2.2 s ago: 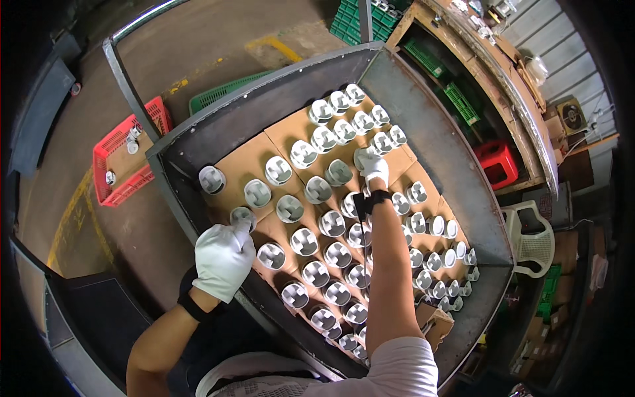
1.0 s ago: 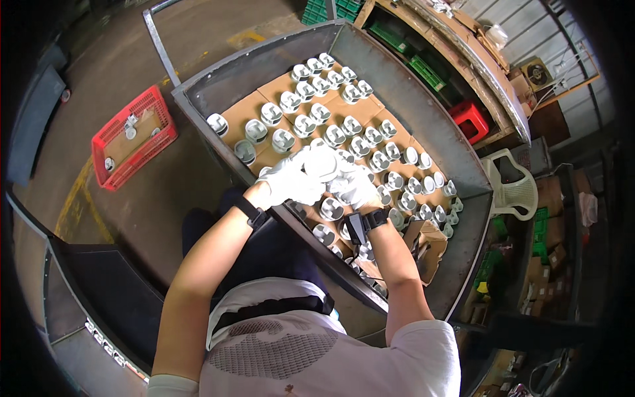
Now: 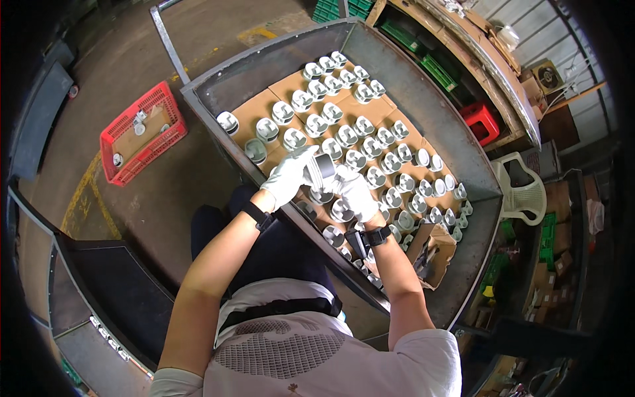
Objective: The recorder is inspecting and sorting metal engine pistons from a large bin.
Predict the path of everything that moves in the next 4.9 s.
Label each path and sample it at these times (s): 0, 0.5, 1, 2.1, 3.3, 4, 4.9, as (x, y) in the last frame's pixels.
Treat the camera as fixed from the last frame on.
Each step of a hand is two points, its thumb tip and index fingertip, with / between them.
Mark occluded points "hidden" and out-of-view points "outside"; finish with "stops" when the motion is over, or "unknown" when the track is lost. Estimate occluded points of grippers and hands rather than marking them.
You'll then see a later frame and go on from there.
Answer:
silver metal piston: (319, 170) (318, 167) (323, 169) (308, 152) (295, 148) (259, 139) (315, 149)
left hand: (310, 152)/(320, 149) (321, 171)/(324, 149) (323, 186)/(324, 156) (317, 165)/(312, 139) (305, 165)/(316, 153) (258, 137)/(269, 140) (277, 148)/(275, 132)
right hand: (329, 182)/(324, 170) (333, 183)/(330, 175) (338, 161)/(331, 162) (347, 162)/(340, 163) (350, 160)/(346, 151) (349, 161)/(342, 156) (329, 155)/(323, 149)

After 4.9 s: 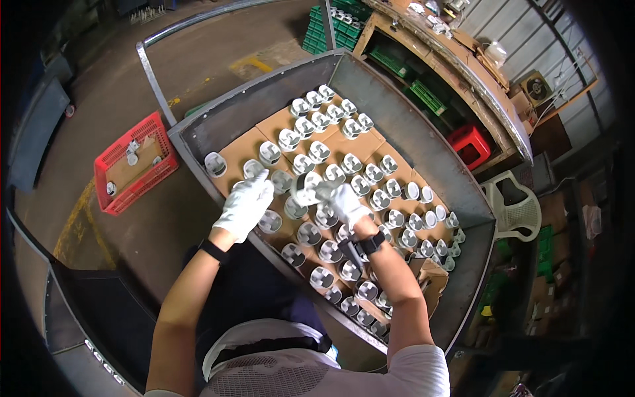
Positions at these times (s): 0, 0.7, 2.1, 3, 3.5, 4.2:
silver metal piston: (307, 191) (343, 147) (339, 140) stops
silver metal piston: (351, 128) (351, 128) (349, 148) (317, 199) (309, 213) (307, 214)
left hand: (268, 192)/(265, 175) (270, 198)/(268, 192) (268, 200)/(264, 200) (319, 218)/(313, 178) (297, 198)/(307, 191) (308, 234)/(308, 192)
right hand: (321, 197)/(314, 191) (347, 151)/(349, 153) (346, 162)/(348, 148) (329, 219)/(325, 204) (312, 229)/(306, 218) (317, 209)/(311, 208)

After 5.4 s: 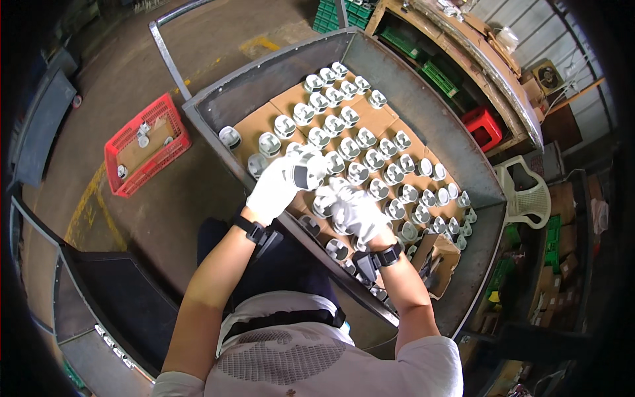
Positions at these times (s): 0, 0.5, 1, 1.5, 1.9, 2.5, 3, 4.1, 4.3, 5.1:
silver metal piston: (307, 171) (321, 175) (384, 126) (372, 128) stops
silver metal piston: (377, 99) (377, 99) (377, 99) (377, 99) (370, 101) (377, 100) (358, 133) (327, 187) stops
left hand: (305, 179)/(310, 160) (312, 188)/(311, 160) (286, 186)/(292, 173) (284, 190)/(291, 174) (282, 196)/(290, 177) (286, 192)/(291, 177) (286, 187)/(288, 181) (328, 200)/(337, 185) (322, 206)/(324, 181) (308, 171)/(320, 167)
right hand: (331, 192)/(324, 184) (338, 198)/(330, 190) (389, 135)/(391, 135) (382, 132)/(384, 133) (370, 104)/(370, 104) (380, 102)/(377, 106) (360, 155)/(358, 141) (337, 189)/(331, 177) (334, 196)/(329, 186) (336, 200)/(330, 187)

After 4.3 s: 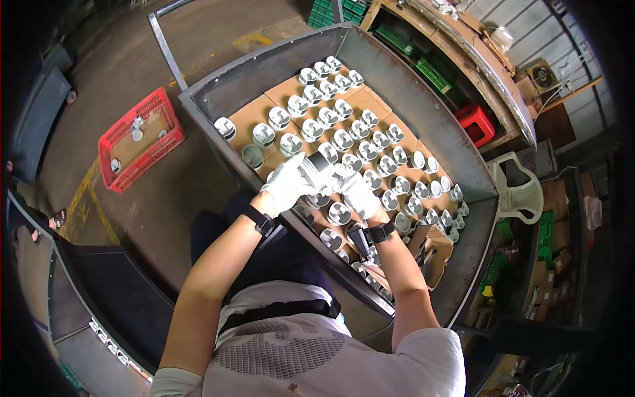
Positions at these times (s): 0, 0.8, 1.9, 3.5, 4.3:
silver metal piston: (317, 170) (318, 174) (317, 167) (306, 165) (339, 151)
left hand: (317, 193)/(319, 168) (303, 158)/(315, 154) (322, 184)/(312, 147) (310, 173)/(315, 155) (298, 173)/(301, 151)
right hand: (329, 183)/(324, 173) (331, 188)/(325, 175) (331, 186)/(326, 175) (350, 163)/(342, 161) (351, 168)/(344, 158)

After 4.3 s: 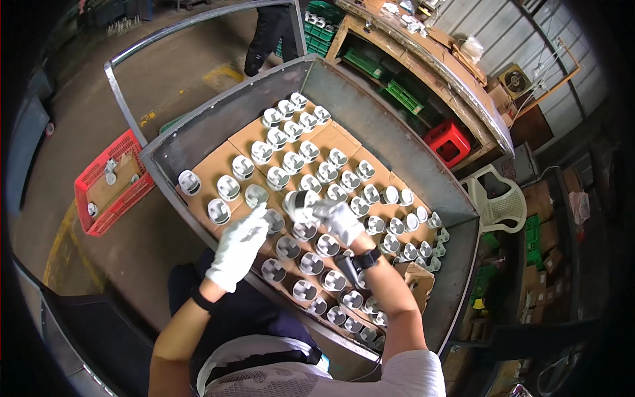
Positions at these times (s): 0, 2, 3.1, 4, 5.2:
silver metal piston: (309, 151) (314, 146) (251, 214) (249, 232) (290, 196)
silver metal piston: (302, 205) (320, 138) stops
left hand: (260, 234)/(261, 211) (237, 227)/(237, 214) (271, 223)/(262, 190) (271, 234)/(262, 198) (248, 216)/(252, 200)
right hand: (317, 217)/(309, 208) (312, 149)/(311, 145) (263, 231)/(259, 217) (268, 238)/(262, 226) (291, 202)/(290, 189)

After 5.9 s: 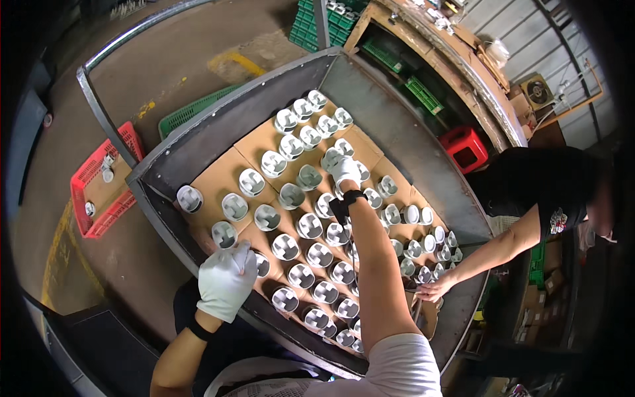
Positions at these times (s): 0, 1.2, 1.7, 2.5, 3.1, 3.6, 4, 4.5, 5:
silver metal piston: (333, 160) (323, 175) (323, 175) hidden hidden hidden hidden hidden hidden
left hand: (250, 256)/(246, 247) (230, 262)/(236, 253) (248, 260)/(249, 250) (253, 237)/(251, 229) (235, 247)/(236, 228) (200, 263)/(206, 246) (166, 290)/(200, 280) (162, 284)/(196, 276) (179, 266)/(203, 262)
right hand: (337, 163)/(333, 161) (217, 245)/(223, 245) (225, 239)/(229, 237) unknown

